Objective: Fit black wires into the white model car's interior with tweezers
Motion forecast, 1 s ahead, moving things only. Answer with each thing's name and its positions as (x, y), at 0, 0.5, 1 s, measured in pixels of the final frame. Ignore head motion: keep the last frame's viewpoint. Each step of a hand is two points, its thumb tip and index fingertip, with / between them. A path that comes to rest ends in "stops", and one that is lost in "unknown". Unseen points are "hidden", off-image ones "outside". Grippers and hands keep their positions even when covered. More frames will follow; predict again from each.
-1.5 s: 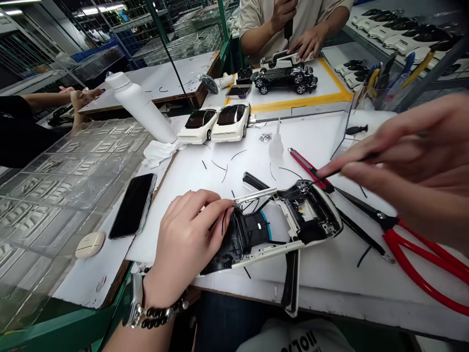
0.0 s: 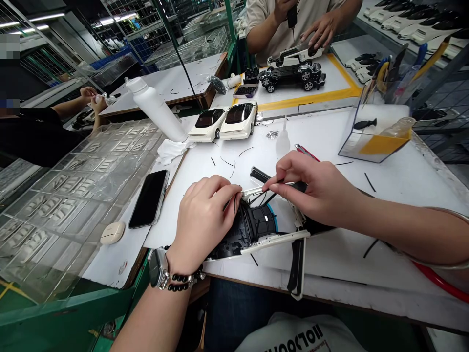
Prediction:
thin dark tweezers: (277, 184) (277, 184) (330, 171)
right hand: (274, 187)/(281, 183) (273, 187)/(280, 184) (323, 179)/(342, 169)

